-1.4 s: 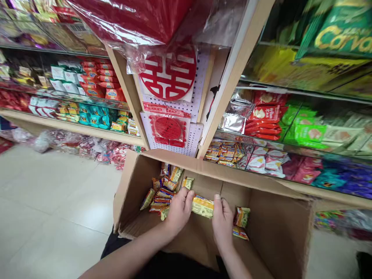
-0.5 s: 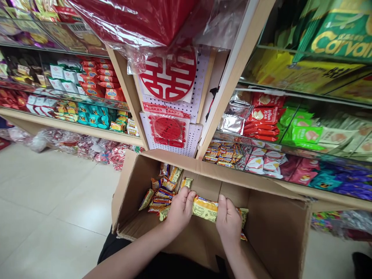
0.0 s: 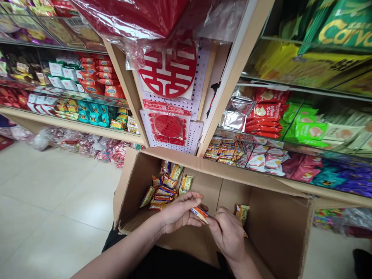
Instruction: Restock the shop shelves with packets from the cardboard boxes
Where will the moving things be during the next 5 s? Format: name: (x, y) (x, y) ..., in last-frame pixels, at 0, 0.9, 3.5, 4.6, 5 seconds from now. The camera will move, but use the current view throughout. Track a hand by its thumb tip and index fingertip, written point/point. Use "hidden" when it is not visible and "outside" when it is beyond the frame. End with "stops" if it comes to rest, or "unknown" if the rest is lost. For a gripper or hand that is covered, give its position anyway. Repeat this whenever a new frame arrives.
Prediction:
yellow and orange snack packet: (200, 214) (242, 191) hidden hidden hidden
yellow and orange snack packet: (239, 231) (239, 231) (239, 231) (228, 223) (222, 221)
left hand: (200, 198)/(202, 199) (185, 182)/(191, 172) (174, 163)/(177, 158) (176, 164)/(178, 158) (183, 208)/(193, 202)
right hand: (211, 218)/(216, 230) (246, 200)/(248, 190) unknown

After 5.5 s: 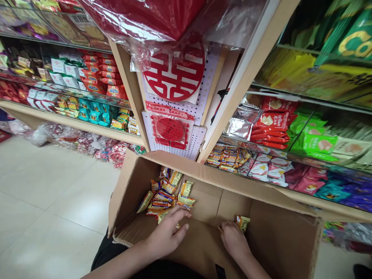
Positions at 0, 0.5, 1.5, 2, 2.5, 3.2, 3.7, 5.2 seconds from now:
yellow and orange snack packet: (214, 227) (202, 223) (190, 221) (192, 220) (247, 197) hidden hidden hidden
left hand: (187, 225)/(193, 216) (198, 208)/(198, 209) (189, 196)/(200, 200) (188, 197)/(198, 192) (185, 198)/(192, 185) (173, 176)/(176, 164) stops
right hand: (225, 228)/(222, 231) (214, 208)/(210, 216) (188, 247)/(192, 249) (195, 232)/(199, 227) (247, 213)/(261, 200) (241, 160)/(240, 158) (246, 156)/(244, 159) (230, 159)/(237, 159)

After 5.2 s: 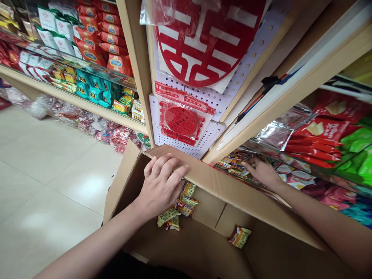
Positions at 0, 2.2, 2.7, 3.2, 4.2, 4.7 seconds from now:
yellow and orange snack packet: (239, 237) (239, 237) (239, 237) (239, 237) (239, 237) (231, 232)

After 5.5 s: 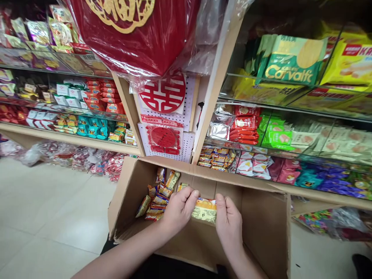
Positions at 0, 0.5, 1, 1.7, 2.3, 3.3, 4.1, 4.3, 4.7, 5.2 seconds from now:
yellow and orange snack packet: (204, 210) (202, 216) (195, 228) (199, 206) (203, 208) (237, 170) hidden hidden hidden hidden
left hand: (197, 194)/(196, 205) (196, 203)/(194, 205) (186, 204)/(191, 202) (195, 200)/(197, 188) (204, 203)/(199, 175) (180, 170)/(183, 159) (177, 162)/(177, 163) stops
right hand: (217, 198)/(216, 212) (201, 219)/(203, 217) (199, 225)/(196, 219) (204, 221)/(201, 207) (208, 202)/(207, 191) (230, 174)/(231, 167) (220, 163)/(219, 161) (221, 165)/(219, 162) (221, 158)/(219, 155) (207, 159)/(206, 157)

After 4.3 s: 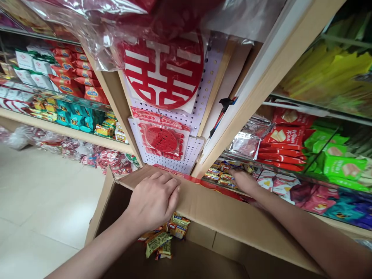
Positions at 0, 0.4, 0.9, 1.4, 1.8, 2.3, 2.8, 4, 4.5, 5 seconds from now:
yellow and orange snack packet: (181, 221) (181, 221) (181, 221) (181, 221) (181, 221) (181, 221) (176, 233) (191, 269) (193, 272) (198, 267)
left hand: (178, 190)/(178, 187) (178, 190)/(177, 187) (177, 189)/(178, 187) (177, 190)/(178, 188) (178, 190)/(177, 189) (177, 190)/(177, 189) (160, 251)/(173, 241) (182, 240)/(176, 252) (178, 241)/(177, 250) (181, 237)/(184, 238)
right hand: (233, 180)/(230, 174) (235, 174)/(232, 168) (216, 172)/(214, 167) (214, 173)/(213, 168) (219, 175)/(219, 167) (227, 199)/(224, 195) (179, 244)/(178, 223) (211, 242)/(207, 258) (214, 249)/(215, 268) (210, 266)/outside

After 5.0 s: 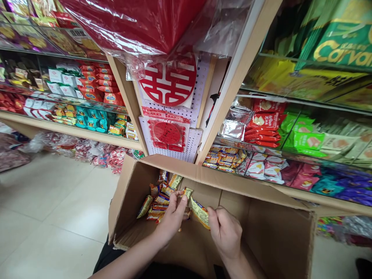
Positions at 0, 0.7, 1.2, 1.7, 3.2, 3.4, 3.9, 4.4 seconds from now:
yellow and orange snack packet: (199, 212) (196, 228) (246, 168) (228, 162) hidden hidden hidden hidden
yellow and orange snack packet: (168, 219) (168, 219) (168, 219) (168, 219) (168, 219) (170, 217) (176, 213) (193, 210)
left hand: (187, 195)/(189, 200) (205, 220)/(208, 207) (185, 167)/(187, 161) (179, 166)/(180, 164) (181, 172)/(185, 167) (174, 201)/(182, 194) (176, 208)/(176, 210) (184, 195)/(181, 208)
right hand: (208, 211)/(212, 226) (206, 219)/(202, 222) (251, 173)/(251, 169) (234, 163)/(233, 161) (171, 233)/(171, 217) (167, 234)/(164, 215) (179, 214)/(178, 217) (211, 200)/(209, 212)

